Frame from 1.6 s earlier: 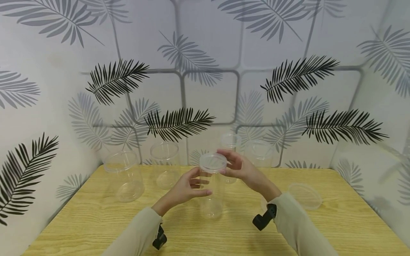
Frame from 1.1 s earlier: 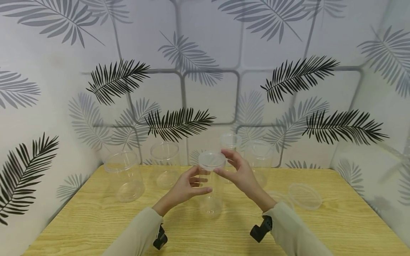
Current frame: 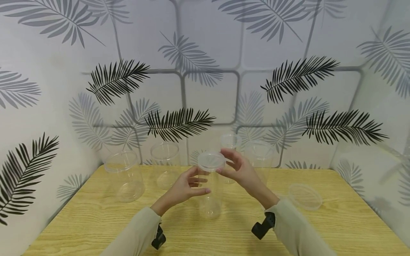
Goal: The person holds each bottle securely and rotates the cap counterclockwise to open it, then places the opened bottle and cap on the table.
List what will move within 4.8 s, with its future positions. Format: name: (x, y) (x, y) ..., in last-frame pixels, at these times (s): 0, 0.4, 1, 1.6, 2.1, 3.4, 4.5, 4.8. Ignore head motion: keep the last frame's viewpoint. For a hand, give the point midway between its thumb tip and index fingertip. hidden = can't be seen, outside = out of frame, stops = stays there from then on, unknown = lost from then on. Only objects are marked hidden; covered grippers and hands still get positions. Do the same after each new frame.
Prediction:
small translucent screw cap: (211, 161) (210, 160) (212, 162) (210, 160) (210, 160) (211, 159) (214, 157) (221, 149)
right hand: (219, 157) (216, 157) (217, 157) (217, 157) (216, 157) (215, 157) (218, 151) (225, 146)

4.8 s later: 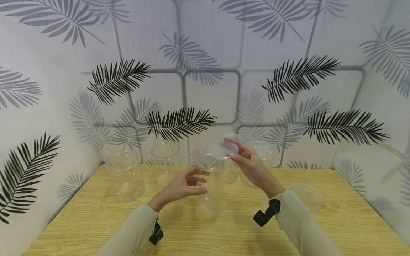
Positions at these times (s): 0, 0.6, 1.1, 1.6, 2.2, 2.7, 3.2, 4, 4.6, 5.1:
tall clear plastic bottle: (208, 187) (200, 173) (199, 164) (200, 162) stops
small translucent screw cap: (222, 149) (240, 156) (240, 177) (244, 195) (249, 207) stops
left hand: (208, 177) (200, 164) (200, 156) (201, 154) (201, 154) (198, 153) (197, 147) (202, 138) (217, 148) (223, 153)
right hand: (226, 145) (238, 152) (239, 170) (239, 188) (243, 201) (243, 203) (241, 193) (240, 153) (241, 136) (238, 138)

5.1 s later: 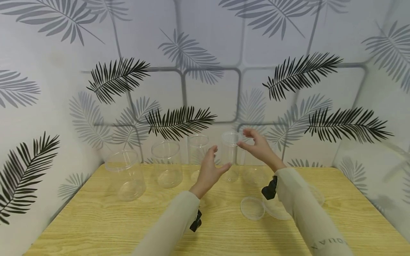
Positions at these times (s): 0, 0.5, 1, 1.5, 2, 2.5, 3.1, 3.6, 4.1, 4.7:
tall clear plastic bottle: (230, 159) (230, 159) (229, 159) (229, 159) (228, 158) (226, 165) (223, 171) (218, 177) (217, 178) (215, 183)
small translucent screw cap: (232, 137) (232, 137) (231, 138) (231, 138) (231, 135) (229, 142) (225, 147) (220, 151) (217, 152) (216, 155)
left hand: (223, 152) (224, 153) (225, 152) (226, 152) (225, 151) (223, 155) (219, 161) (217, 165) (216, 167) (214, 169)
right hand: (239, 136) (237, 138) (236, 138) (236, 138) (235, 137) (233, 141) (228, 146) (224, 149) (221, 150) (220, 153)

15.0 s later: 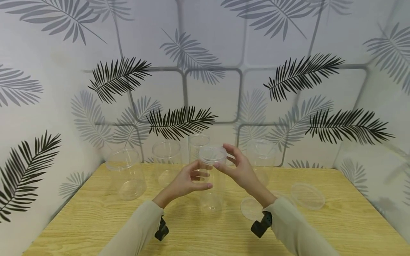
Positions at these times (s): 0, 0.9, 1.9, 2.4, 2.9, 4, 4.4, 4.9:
tall clear plastic bottle: (211, 184) (213, 187) (209, 176) (211, 164) (221, 161) (227, 164) stops
small translucent screw cap: (212, 154) (215, 156) (235, 147) (244, 160) (237, 181) (227, 200) (228, 205) (229, 207)
left hand: (212, 171) (213, 173) (209, 167) (212, 156) (220, 154) (226, 158) stops
right hand: (220, 152) (219, 152) (236, 145) (241, 158) (235, 172) (225, 193) (224, 198) (224, 201)

